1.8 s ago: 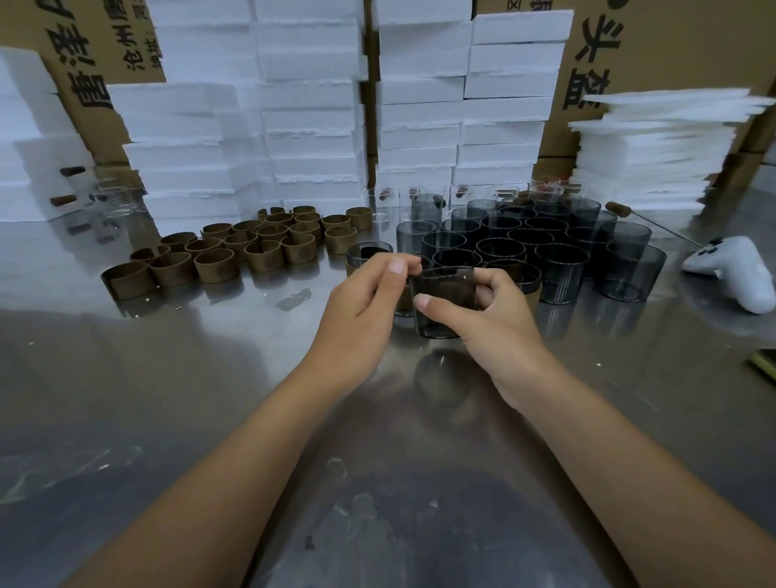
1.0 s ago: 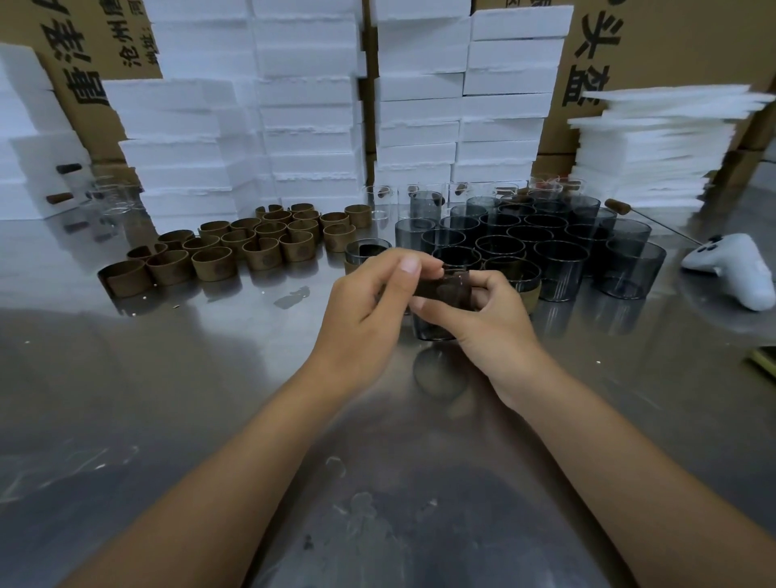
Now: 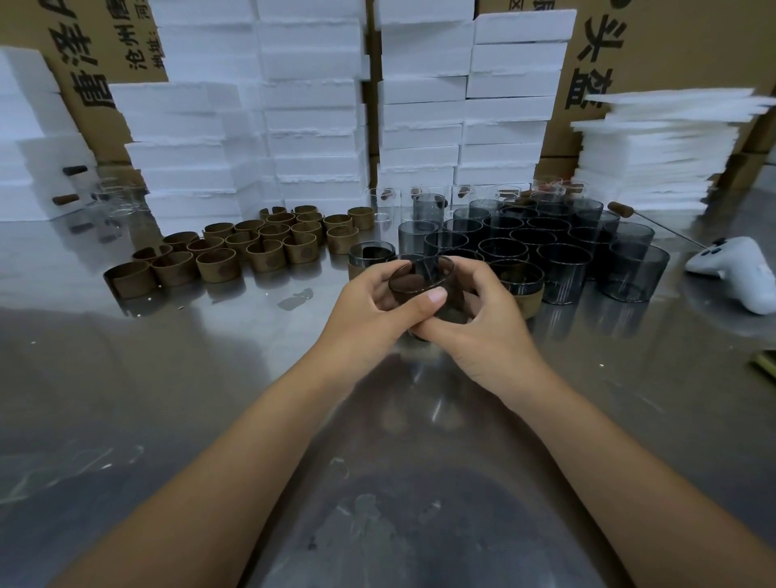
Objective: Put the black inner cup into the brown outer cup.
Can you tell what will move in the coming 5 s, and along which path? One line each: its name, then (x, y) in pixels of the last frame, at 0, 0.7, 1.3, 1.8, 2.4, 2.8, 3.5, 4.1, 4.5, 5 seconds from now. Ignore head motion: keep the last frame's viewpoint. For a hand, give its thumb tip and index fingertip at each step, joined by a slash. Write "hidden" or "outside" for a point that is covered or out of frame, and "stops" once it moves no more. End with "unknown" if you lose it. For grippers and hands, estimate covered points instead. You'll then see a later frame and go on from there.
smoky black ribbed glass cup: (427, 295) (432, 294) (431, 279) (431, 286) (436, 286) (435, 279) (432, 282) (421, 288) (424, 286) (429, 284)
left hand: (435, 299)/(427, 269) (452, 312)/(429, 260) (443, 299)/(423, 244) (444, 313)/(422, 244) (453, 309)/(434, 249) (443, 301)/(422, 240) (450, 309)/(427, 236) (426, 263)/(440, 275) (424, 283)/(426, 274) (416, 268)/(439, 278)
right hand: (404, 318)/(431, 261) (457, 282)/(436, 282) (460, 260)/(401, 286) (459, 274)/(420, 313) (462, 268)/(437, 272) (463, 256)/(407, 279) (459, 271)/(425, 293) (426, 266)/(405, 280) (428, 268)/(411, 284) (434, 276)/(409, 290)

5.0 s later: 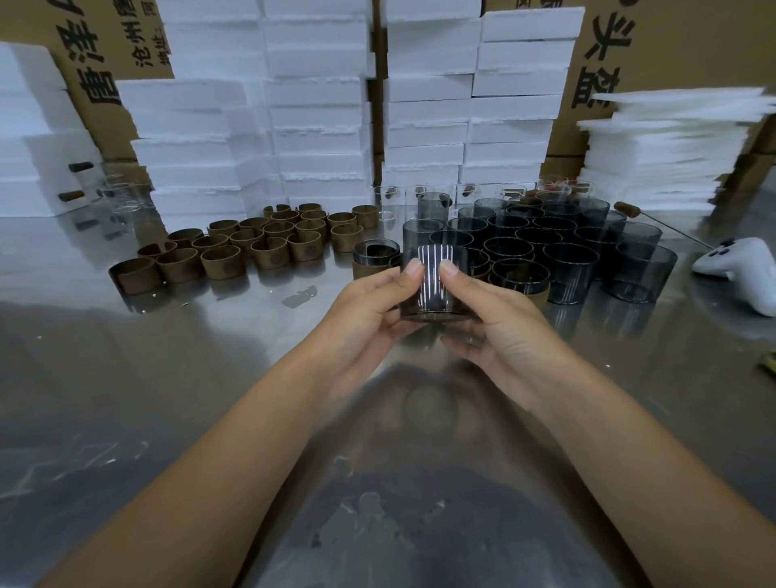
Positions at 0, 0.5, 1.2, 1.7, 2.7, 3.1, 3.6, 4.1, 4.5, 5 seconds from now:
smoky black ribbed glass cup: (434, 282) (439, 269) (436, 269) (437, 260) (438, 261) (442, 260) (443, 278) (436, 262) stops
left hand: (421, 267)/(444, 276) (416, 261)/(430, 262) (414, 262)/(438, 264) (408, 254)/(445, 261) (407, 258)/(439, 264) (416, 261)/(436, 265) (441, 278)/(435, 270) (414, 259)/(441, 266) (408, 245)/(431, 229) (431, 269)/(433, 279)
right hand: (440, 274)/(415, 288) (455, 256)/(434, 252) (449, 262)/(418, 274) (467, 247)/(422, 268) (471, 245)/(440, 261) (477, 237)/(425, 259) (448, 262)/(427, 274) (464, 248)/(427, 256) (468, 244)/(442, 239) (461, 247)/(423, 269)

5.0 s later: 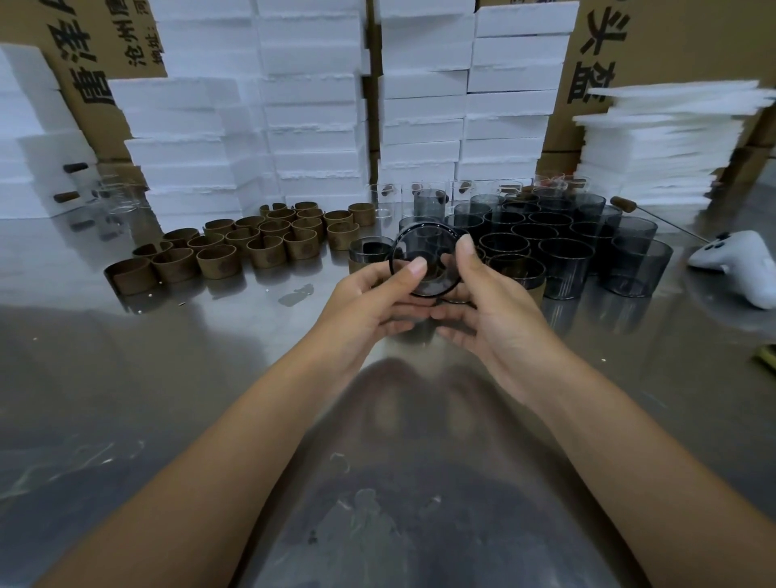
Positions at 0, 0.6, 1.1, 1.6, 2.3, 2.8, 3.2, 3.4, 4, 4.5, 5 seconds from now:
smoky black ribbed glass cup: (427, 259) (427, 262) (435, 257) (437, 267) (447, 276) (465, 296) (457, 289) (451, 287) (443, 284) (450, 281) (447, 278)
brown outer cup sleeve: (218, 261) (218, 261) (218, 261) (220, 259) (399, 255) (440, 251) (449, 261) (436, 262) (433, 261) (447, 250) (441, 250)
left hand: (425, 265)/(429, 275) (421, 262)/(429, 284) (315, 250)/(304, 236) (226, 274)/(215, 258) (422, 230)/(415, 258) (447, 265)/(437, 221) (486, 290)/(451, 230) (476, 288)/(433, 230) (474, 289)/(437, 229) (447, 252)/(431, 226) (424, 251)/(451, 247)
right hand: (455, 243)/(418, 265) (427, 267)/(426, 265) (443, 261)/(423, 279) (445, 269)/(428, 283) (443, 276)/(441, 281) (462, 268)/(441, 272) (478, 246)/(435, 250) (496, 229)/(428, 253) (453, 254)/(434, 251) (458, 263)/(443, 241) (463, 257)/(441, 249)

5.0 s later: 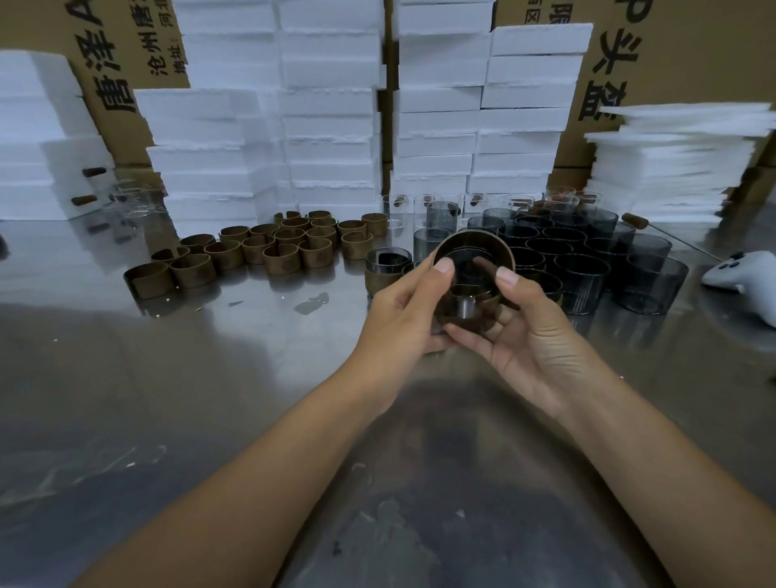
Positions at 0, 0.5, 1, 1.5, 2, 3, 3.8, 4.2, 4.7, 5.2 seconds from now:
smoky black ribbed glass cup: (470, 292) (473, 290) (468, 279) (470, 279) (472, 284) (473, 279) (449, 315) (456, 313) (452, 296) (452, 296)
brown outer cup sleeve: (473, 267) (475, 269) (468, 270) (470, 277) (471, 287) (469, 265) (448, 324) (456, 327) (452, 307) (452, 306)
left hand: (448, 265)/(473, 261) (446, 267)/(471, 266) (459, 280)/(467, 280) (469, 300)/(462, 282) (467, 316)/(464, 286) (454, 278)/(465, 260) (448, 324)/(435, 280) (452, 316)/(439, 299) (453, 324)/(440, 283) (435, 311)/(437, 292)
right hand: (488, 273)/(465, 264) (493, 274)/(463, 268) (507, 259)/(461, 273) (512, 256)/(457, 266) (508, 267)/(479, 274) (504, 266)/(479, 256) (457, 314)/(472, 278) (459, 313)/(479, 283) (459, 311)/(473, 275) (598, 311)/(621, 262)

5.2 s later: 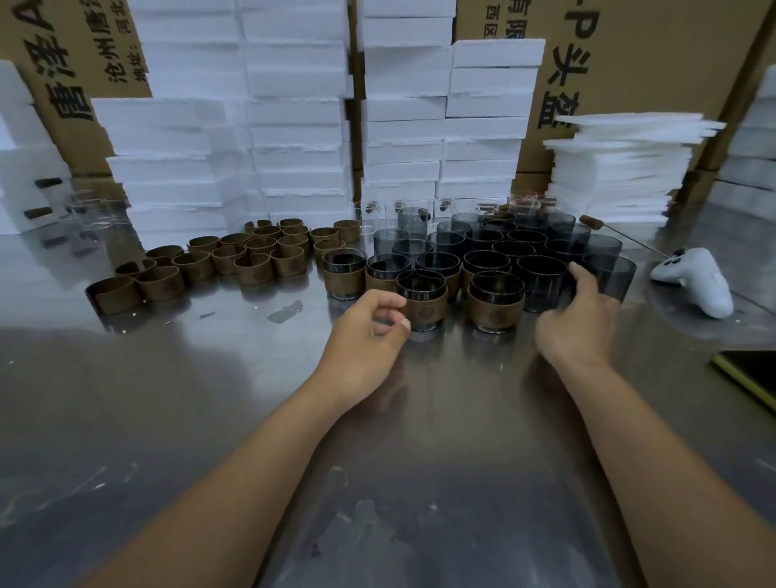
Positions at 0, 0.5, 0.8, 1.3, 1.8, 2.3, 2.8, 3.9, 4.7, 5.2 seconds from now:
smoky black ribbed glass cup: (541, 282) (547, 292) (553, 293) (441, 308) (452, 311) (445, 312) (436, 330) (457, 314) (446, 328) (456, 318)
left hand: (406, 314)/(407, 296) (402, 312)/(410, 302) (396, 307)/(405, 295) (393, 272)/(405, 258) (433, 296)/(445, 270) (396, 272)/(424, 265) (419, 279)/(446, 267) (421, 286)/(434, 271) (438, 287)/(466, 278) (421, 288)/(439, 276)
right hand: (557, 308)/(576, 261) (535, 305)/(560, 285) (529, 285)/(575, 275) (417, 293)/(438, 277) (425, 287)/(426, 285) (412, 313)/(418, 285) (396, 352)/(403, 316) (416, 310)/(435, 287) (398, 344)/(410, 312) (414, 314)/(435, 292)

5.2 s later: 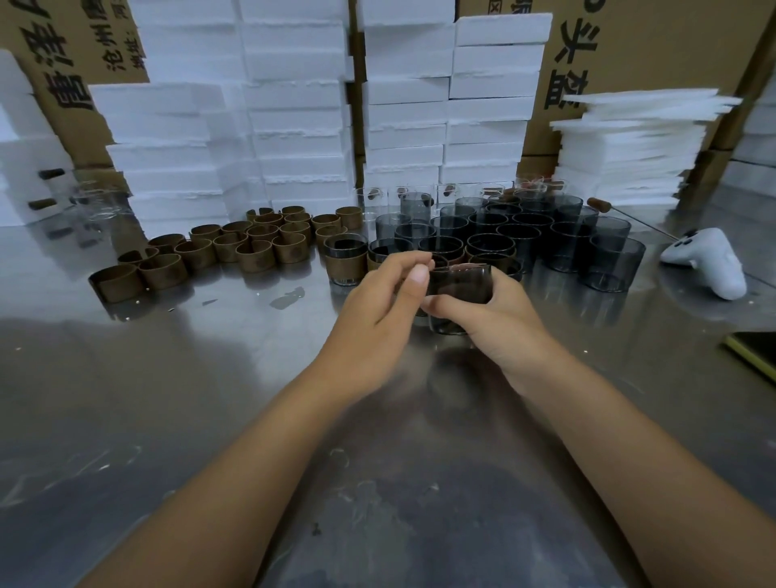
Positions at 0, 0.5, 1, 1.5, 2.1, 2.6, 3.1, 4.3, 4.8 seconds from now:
smoky black ribbed glass cup: (458, 298) (435, 296) (398, 271) (435, 282) (430, 280) (435, 280) stops
left hand: (422, 268)/(441, 257) (462, 294)/(448, 276) (426, 270)/(401, 241) (460, 307)/(441, 251) (449, 306)/(435, 253) (453, 313)/(433, 249) (454, 305)/(435, 246) stops
right hand: (416, 297)/(437, 275) (395, 325)/(437, 245) (434, 287)/(430, 254) (456, 260)/(422, 270) (456, 255)/(410, 305) (453, 260)/(439, 272) (455, 256)/(410, 276) (455, 258)/(433, 265) (457, 254)/(412, 281)

